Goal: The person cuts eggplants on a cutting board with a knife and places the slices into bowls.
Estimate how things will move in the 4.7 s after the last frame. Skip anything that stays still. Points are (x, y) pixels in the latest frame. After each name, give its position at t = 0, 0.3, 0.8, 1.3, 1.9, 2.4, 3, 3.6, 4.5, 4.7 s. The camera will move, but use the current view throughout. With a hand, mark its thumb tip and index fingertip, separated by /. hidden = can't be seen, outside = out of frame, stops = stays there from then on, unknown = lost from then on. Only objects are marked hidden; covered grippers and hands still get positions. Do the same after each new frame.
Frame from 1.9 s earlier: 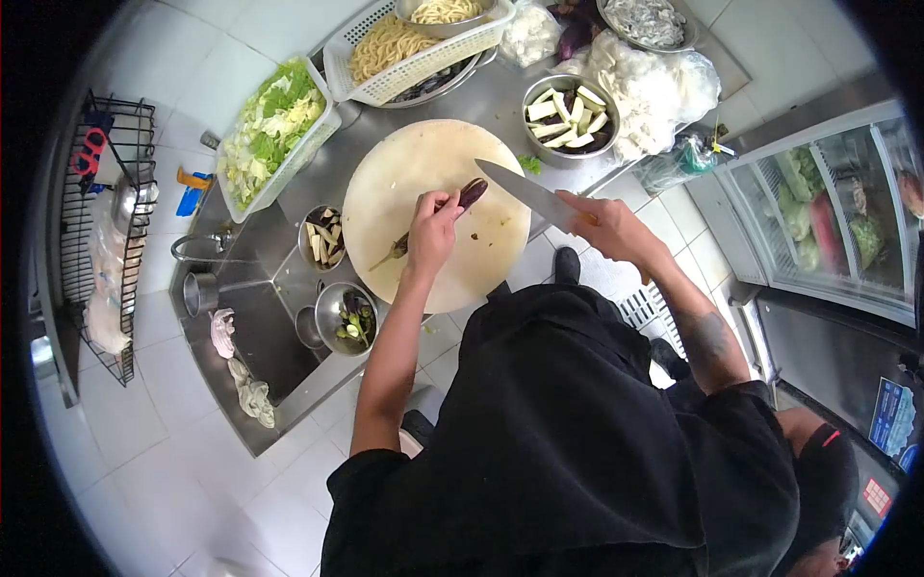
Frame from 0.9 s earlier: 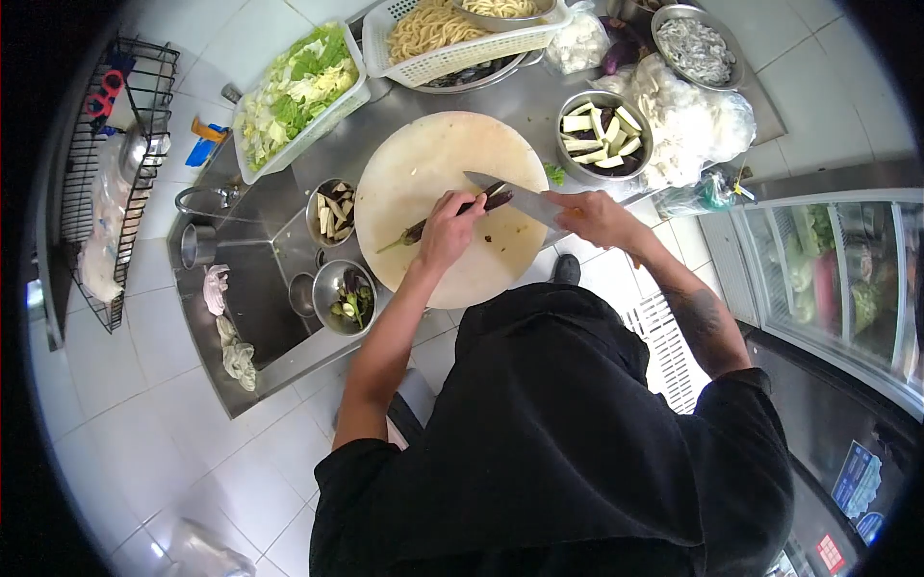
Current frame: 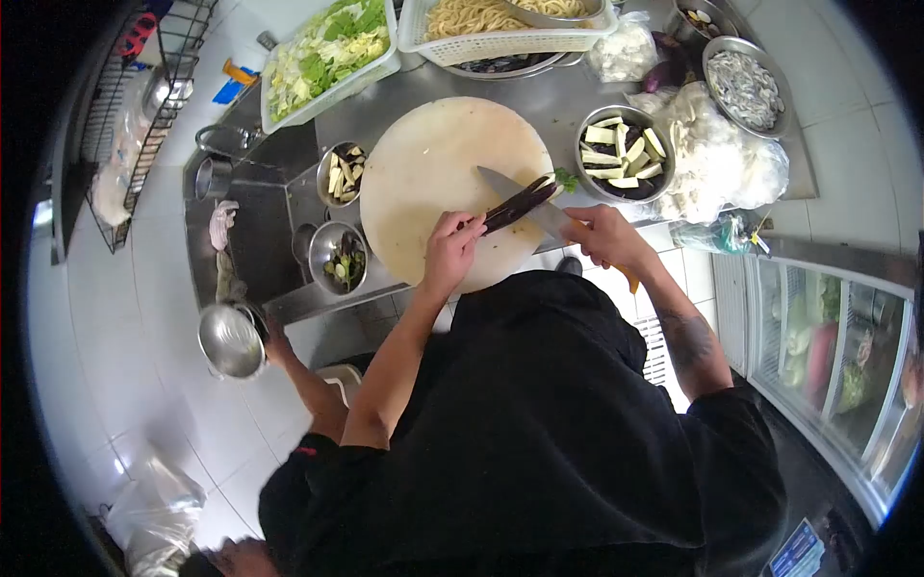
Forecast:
kitchen knife with orange handle: (552, 221) (527, 227) (524, 234) (504, 242) (484, 254) (612, 227) (569, 241) (561, 247) (559, 238) (529, 226)
long purple eggplant: (502, 215) (501, 212) (509, 214) (501, 213) (498, 212) (449, 216) (448, 202) stops
left hand: (481, 232)/(484, 217) (479, 232)/(483, 218) (467, 261)/(463, 248) (456, 267)/(458, 258) (456, 267)/(455, 256) (422, 267)/(397, 235) (451, 226)/(443, 202) (447, 223)/(433, 201) stops
right hand: (568, 231)/(559, 221) (541, 236)/(537, 223) (538, 240)/(536, 232) (515, 248)/(517, 244) (492, 263)/(493, 248) (626, 253)/(626, 250) (585, 273)/(585, 260) (578, 277)/(577, 266) (569, 274)/(575, 250) (550, 265)/(546, 231)

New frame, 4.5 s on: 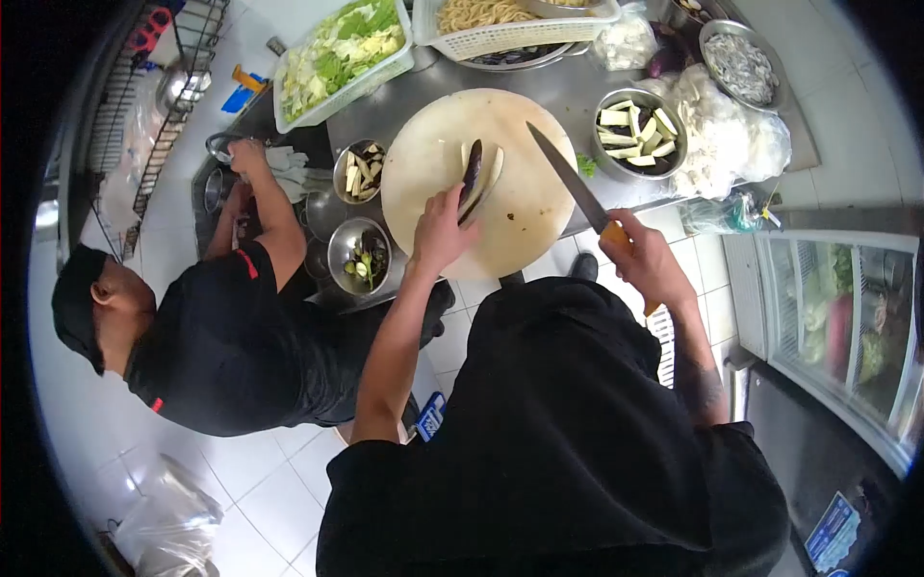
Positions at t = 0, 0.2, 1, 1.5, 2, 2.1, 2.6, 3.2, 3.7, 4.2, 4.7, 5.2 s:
kitchen knife with orange handle: (591, 209) (562, 199) (530, 179) (524, 195) (502, 213) (501, 222) (492, 212) (486, 251) (520, 214) (569, 212) (602, 190) (721, 149)
long purple eggplant: (468, 193) (472, 193) (482, 192) (478, 195) (474, 200) (475, 198) (475, 199) (479, 189) (485, 172) (485, 172) (495, 165) (575, 118)
left hand: (472, 219)/(459, 185) (473, 212)/(459, 178) (487, 201)/(479, 177) (483, 197)/(475, 174) (461, 232)/(453, 208) (463, 231)/(458, 208) (447, 248)/(438, 227) (449, 252)/(445, 234) (386, 243)/(369, 228) (443, 186)/(428, 156) (501, 160)/(500, 132) (603, 125)/(587, 101)
right hand: (604, 243)/(607, 221) (585, 235)/(579, 202) (564, 213)/(544, 170) (574, 227)/(540, 189) (546, 247)/(520, 203) (552, 258)/(520, 215) (536, 248)/(507, 206) (537, 286)/(500, 247) (543, 250)/(536, 207) (582, 253)/(586, 212) (612, 230)/(621, 193) (731, 184)/(735, 152)

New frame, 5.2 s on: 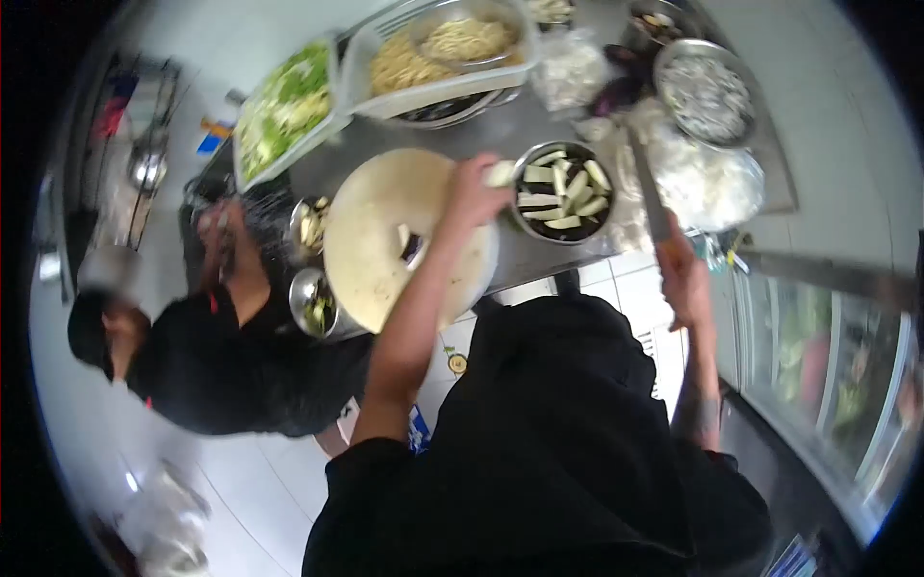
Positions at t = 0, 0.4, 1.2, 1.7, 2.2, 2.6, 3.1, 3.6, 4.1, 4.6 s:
kitchen knife with orange handle: (654, 211) (664, 193) (684, 206) (693, 235) (705, 225) (583, 214) (517, 259) (521, 261) (482, 276) (487, 261)
long purple eggplant: (498, 176) (558, 188) (558, 188) (558, 188) (558, 188) hidden hidden hidden hidden hidden
long purple eggplant: (616, 95) (616, 95) (616, 95) (620, 90) (521, 62) (367, 253) (445, 270) (450, 269) (448, 268) (455, 260)
left hand: (512, 194)/(500, 164) (444, 259)/(426, 198) (587, 196)/(587, 156) (622, 100)/(607, 82) (547, 66)/(505, 30) (386, 258)/(377, 247) (450, 284)/(441, 262) (448, 281)/(445, 262) (447, 284)/(444, 266) (436, 305)/(431, 291)
right hand: (661, 252)/(672, 213) (673, 229)/(678, 191) (685, 243)/(696, 210) (692, 274)/(705, 244) (704, 269)/(715, 238) (610, 249)/(602, 208) (541, 273)/(525, 243) (548, 277)/(532, 250) (498, 286)/(485, 263) (507, 270)/(499, 257)

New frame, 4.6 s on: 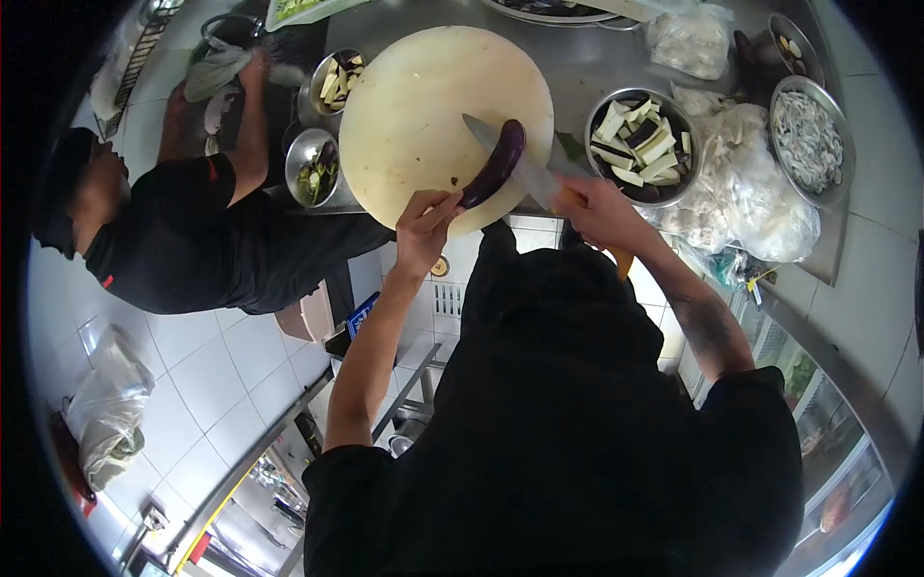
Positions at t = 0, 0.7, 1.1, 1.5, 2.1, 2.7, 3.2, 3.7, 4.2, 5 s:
kitchen knife with orange handle: (539, 183) (502, 194) (489, 204) (469, 203) (598, 167) (567, 183) (572, 189) (513, 168) (501, 170) (456, 179)
long purple eggplant: (497, 167) (483, 162) (479, 161) (453, 157) (463, 154) (479, 161) (476, 160) (469, 153) (470, 155) (447, 150)
left hand: (460, 210)/(461, 193) (457, 210)/(454, 203) (454, 210)/(457, 206) (442, 210)/(445, 205) (460, 148)/(448, 141) (478, 176)/(482, 155) (474, 170)/(485, 153) (467, 165)/(477, 149) (441, 172)/(448, 156) (417, 192)/(419, 180)
right hand: (559, 203)/(551, 184) (516, 215)/(513, 204) (505, 224)/(503, 200) (484, 222)/(490, 212) (622, 205)/(617, 181) (593, 225)/(592, 175) (597, 221)/(589, 172) (531, 195)/(523, 152) (516, 190)/(513, 174) (469, 192)/(479, 193)

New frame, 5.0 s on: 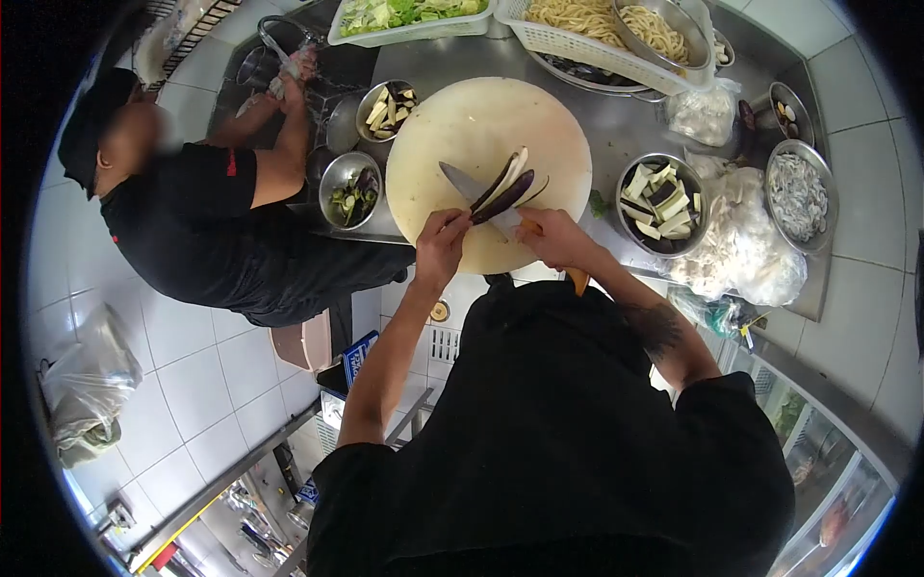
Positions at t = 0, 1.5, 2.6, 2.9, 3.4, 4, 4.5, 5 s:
kitchen knife with orange handle: (505, 219) (589, 196) (587, 205) (578, 198) (526, 211) (521, 219) (516, 214) (545, 191)
long purple eggplant: (501, 192) (464, 167) (452, 170) (478, 191) (475, 190) (487, 187) (490, 183) (435, 173)
left hand: (463, 227)/(468, 216) (474, 183)/(449, 165) (438, 168)/(453, 168) (484, 208)/(475, 172) (471, 211)/(470, 185) (474, 213)/(475, 191) (476, 213)/(473, 188) (426, 191)/(418, 174)
right hand: (517, 232)/(524, 234) (602, 230)/(611, 209) (601, 240)/(610, 226) (589, 235)/(600, 221) (561, 243)/(560, 228) (551, 244)/(551, 232) (538, 240)/(542, 230) (559, 220)/(571, 212)

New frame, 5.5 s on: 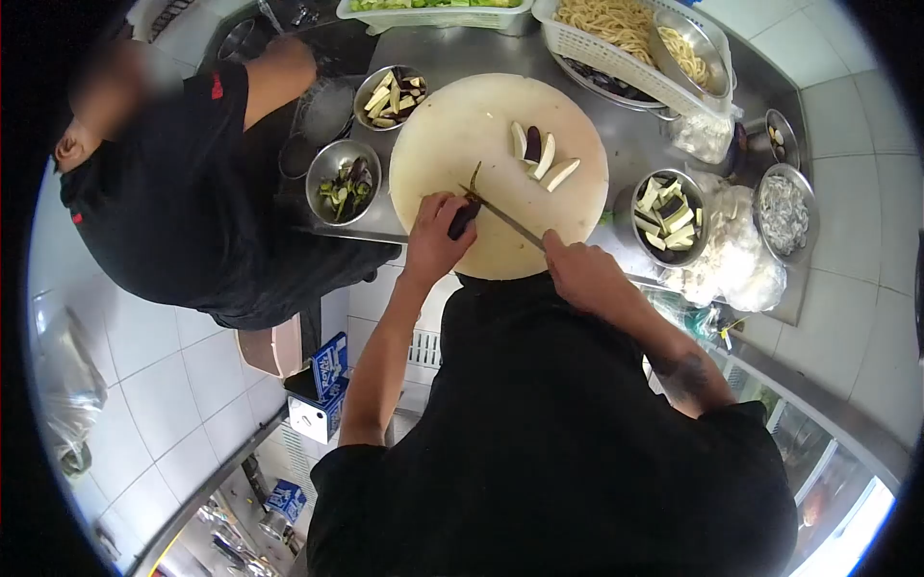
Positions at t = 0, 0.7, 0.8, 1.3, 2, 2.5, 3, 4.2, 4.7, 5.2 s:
kitchen knife with orange handle: (525, 232) (520, 232) (546, 226) (643, 247) (653, 251) (701, 279) (731, 290) (717, 296) (722, 300) (740, 328)
long purple eggplant: (462, 219) (458, 224) (457, 219) (455, 224) (536, 143) (566, 165) (680, 215) (674, 220) stops
left hand: (470, 225)/(461, 200) (472, 229)/(461, 205) (473, 213)/(458, 184) (418, 154)/(403, 150) (557, 147)/(524, 133) (584, 186)/(565, 160) (708, 208)/(669, 185) (715, 191)/(708, 156) (697, 231)/(716, 217) (749, 182)/(743, 174)
right hand: (556, 256)/(559, 247) (540, 254)/(546, 243) (566, 254)/(572, 247) (645, 271)/(652, 266) (659, 276)/(667, 271) (701, 311)/(705, 311) (724, 313)/(729, 319) (710, 317)/(718, 320) (715, 321)/(720, 326) (729, 349)/(734, 354)

